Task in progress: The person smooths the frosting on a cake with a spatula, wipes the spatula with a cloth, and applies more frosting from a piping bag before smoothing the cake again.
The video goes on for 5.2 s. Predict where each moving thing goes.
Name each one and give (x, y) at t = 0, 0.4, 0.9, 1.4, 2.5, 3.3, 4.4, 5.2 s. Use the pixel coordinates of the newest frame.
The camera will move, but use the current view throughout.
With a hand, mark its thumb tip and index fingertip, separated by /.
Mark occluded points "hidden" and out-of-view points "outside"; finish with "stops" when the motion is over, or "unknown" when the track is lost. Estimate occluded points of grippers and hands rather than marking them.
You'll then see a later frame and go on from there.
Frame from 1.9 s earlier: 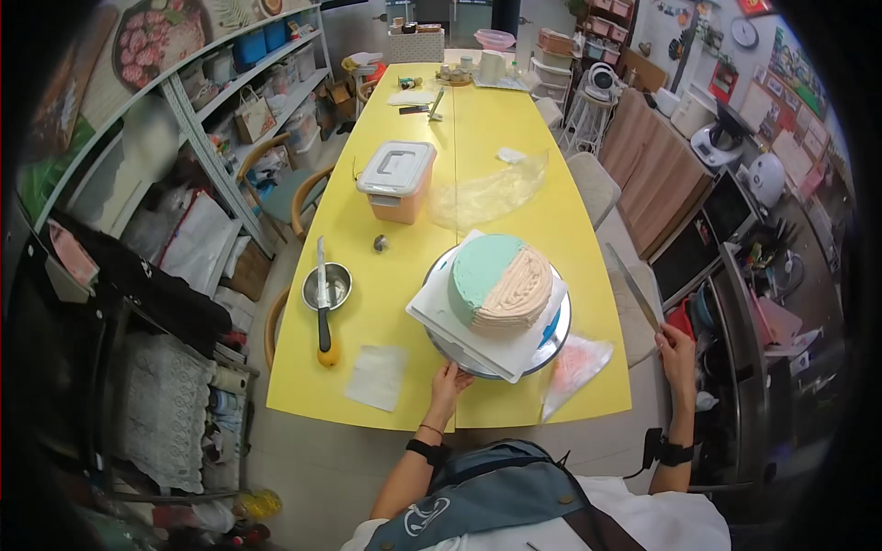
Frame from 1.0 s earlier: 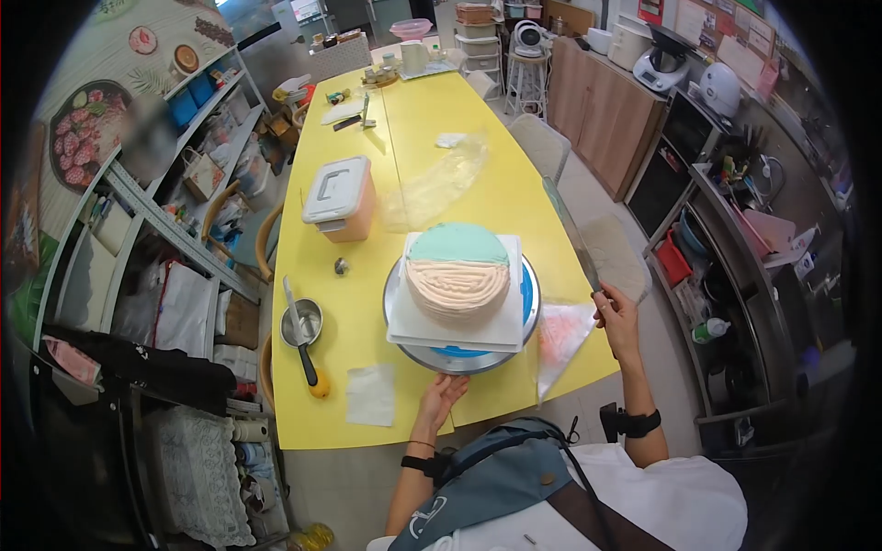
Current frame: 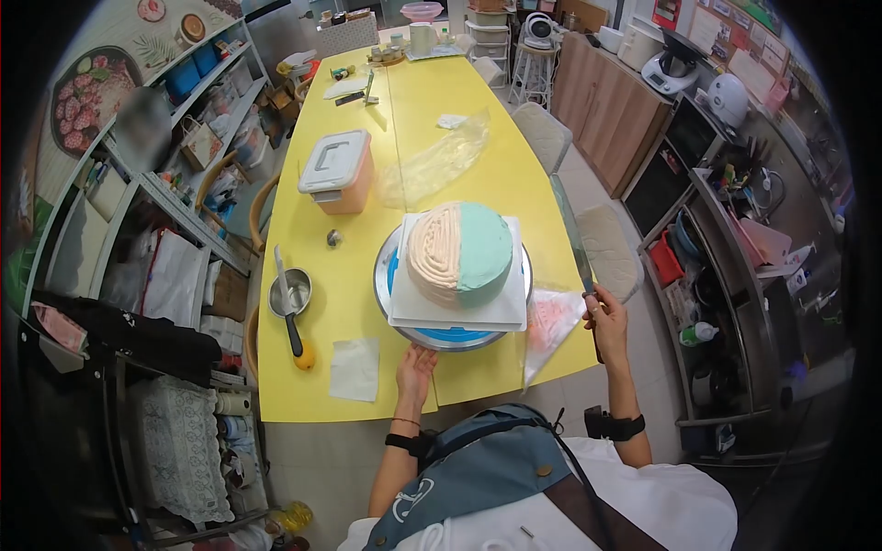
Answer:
metal icing spatula with wooden handle: (580, 259) (574, 265) (560, 263) (568, 257) (560, 266) (525, 292) (507, 318) (518, 303)
left hand: (410, 347)/(419, 340) (423, 348)/(432, 341) (426, 346)/(437, 341) (415, 343)/(425, 339) (419, 342)/(425, 340) (423, 343)/(428, 341) (455, 348)/(463, 349) (452, 349)/(459, 348)
right hand: (588, 298)/(589, 285) (583, 301)/(584, 288) (573, 300)/(569, 287) (585, 301)/(584, 284) (582, 297)/(580, 282) (557, 319)/(549, 302) (544, 345)/(536, 332) (555, 330)/(547, 316)

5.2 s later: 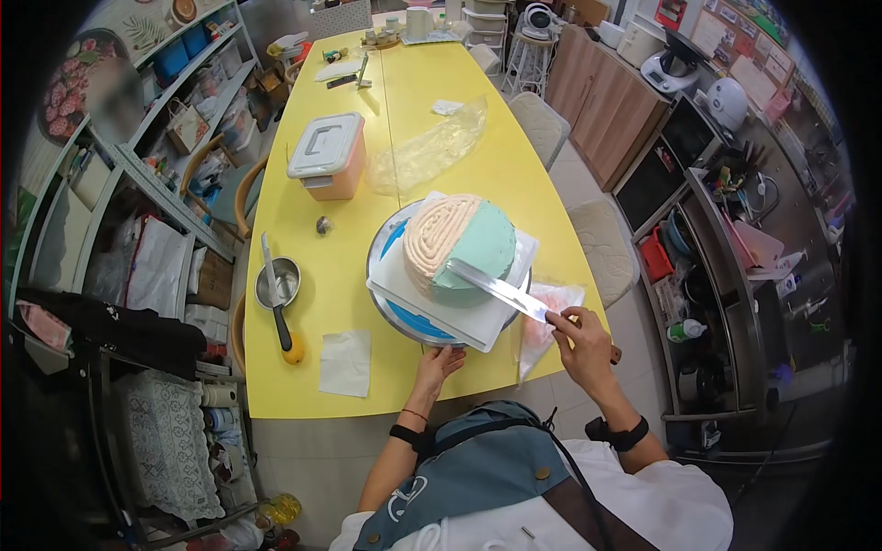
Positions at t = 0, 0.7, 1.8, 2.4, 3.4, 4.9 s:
metal icing spatula with wooden handle: (524, 303) (530, 293) (513, 319) (556, 292) (549, 292) (571, 286)
left hand: (449, 346)/(456, 344) (448, 345)/(454, 344) (444, 345)/(451, 344) (406, 335)/(416, 333) stops
right hand: (561, 331)/(553, 317) (565, 326)/(560, 309) (553, 344)/(546, 330) (585, 328)/(584, 311) (578, 322)/(575, 305) (590, 322)/(591, 307)

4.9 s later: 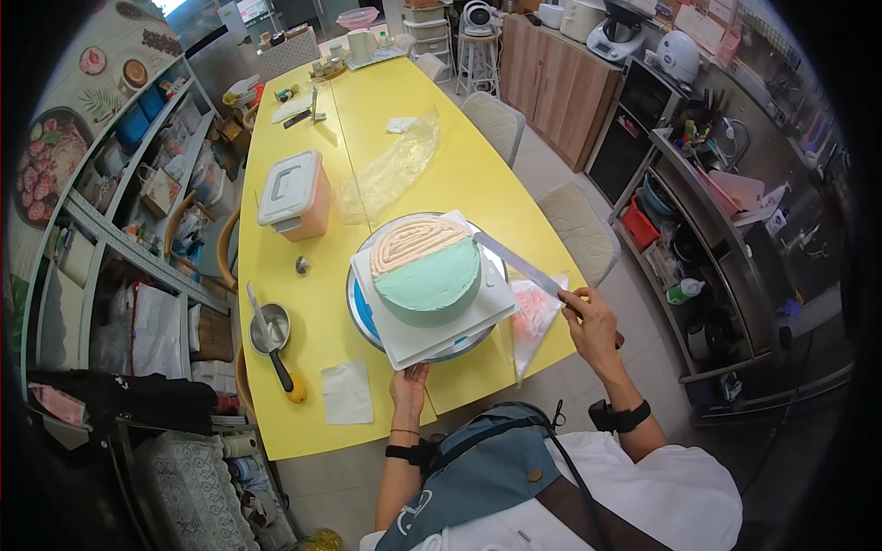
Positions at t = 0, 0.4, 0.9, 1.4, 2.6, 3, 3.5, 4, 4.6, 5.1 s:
metal icing spatula with wooden handle: (540, 280) (539, 282) (540, 277) (554, 267) (340, 393) outside hidden hidden hidden outside
left hand: (401, 361)/(409, 356) (401, 361)/(409, 355) (398, 360)/(407, 354) (395, 365)/(401, 353) (389, 406)/(394, 390) outside/(373, 547) outside unknown
right hand: (567, 311)/(565, 296) (566, 313)/(565, 298) (568, 310)/(565, 294) (585, 305)/(583, 287) (397, 416)/(388, 400) outside outside unknown

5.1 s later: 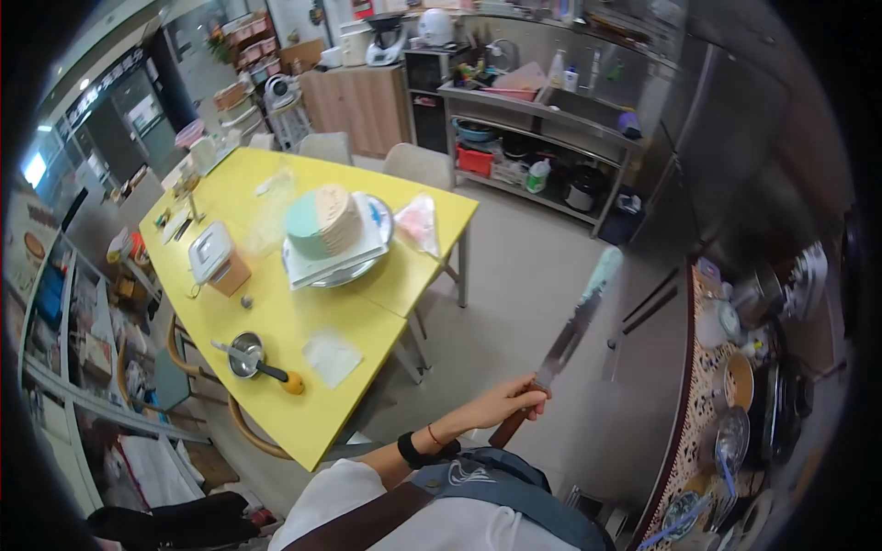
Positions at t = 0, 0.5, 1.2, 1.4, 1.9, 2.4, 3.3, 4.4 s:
metal icing spatula with wooden handle: (562, 347) (267, 321) (298, 304) (300, 301) (298, 298) (298, 299) (302, 298) (310, 298)
green frosting piping bag: hidden (389, 173) (273, 191) (270, 197) (266, 201) (263, 204) (260, 217) (278, 244)
left hand: (543, 394)/(546, 398) (298, 337)/(300, 343) (311, 290)/(316, 291) (313, 288)/(317, 289) (313, 286)/(317, 288) (313, 286)/(317, 289) (317, 285)/(322, 288) (322, 287)/(328, 288)
right hand: (763, 494)/(758, 492) (374, 138)/(381, 177) (259, 185)/(278, 201) (257, 193)/(277, 209) (253, 197)/(275, 209) (251, 201)/(271, 211) (250, 219)/(270, 225) (271, 250)/(293, 255)

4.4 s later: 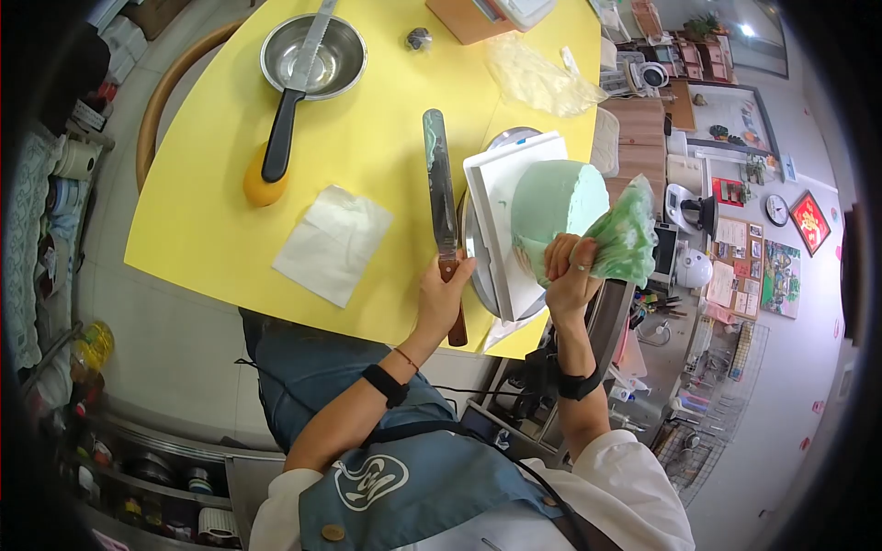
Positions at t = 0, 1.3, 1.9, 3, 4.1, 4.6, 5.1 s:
metal icing spatula with wooden handle: (444, 220) (442, 213) (48, 322) (704, 299) (610, 299) (607, 288) (614, 270)
green frosting piping bag: (599, 248) (654, 284) (363, 206) stops
left hand: (470, 262)/(462, 261) (462, 271)/(449, 260) (146, 413)/(148, 415) (441, 282)/(444, 276) (471, 286)/(476, 285) (471, 285)/(476, 284) unknown
right hand: (595, 240)/(566, 272) (662, 277)/(622, 303) (361, 182)/(356, 210) (719, 353)/(728, 322) (679, 305)/(659, 284) (671, 298)/(654, 276) (676, 284)/(663, 259)

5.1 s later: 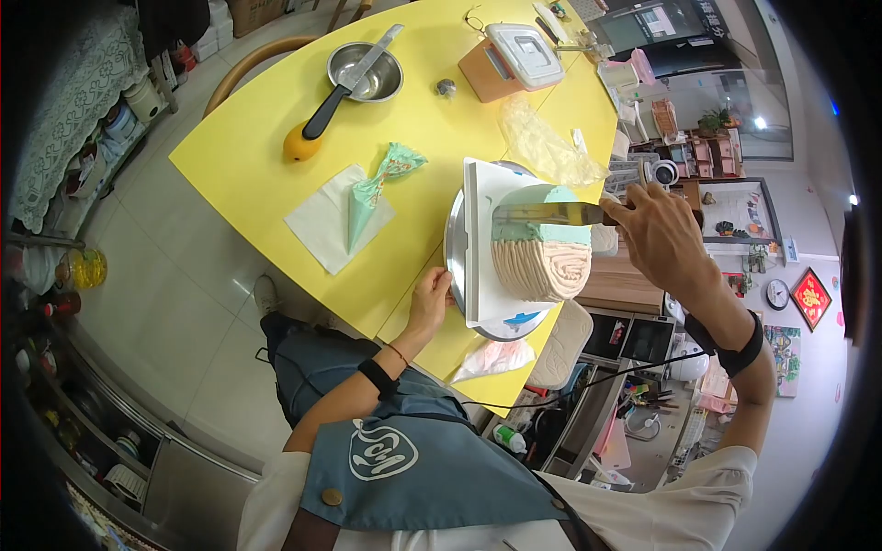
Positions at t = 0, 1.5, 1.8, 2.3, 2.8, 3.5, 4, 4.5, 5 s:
metal icing spatula with wooden handle: (568, 214) (570, 223) (579, 204) (568, 239) (569, 221) (575, 207) (572, 205) (565, 208) (573, 198)
right hand: (630, 222)/(614, 203) (633, 235)/(617, 215) (642, 220)/(626, 201) (633, 248)/(617, 228) (636, 227)/(617, 209) (643, 216)/(620, 197) (642, 213)/(618, 193) (635, 213)/(612, 196) (630, 203)/(620, 191)

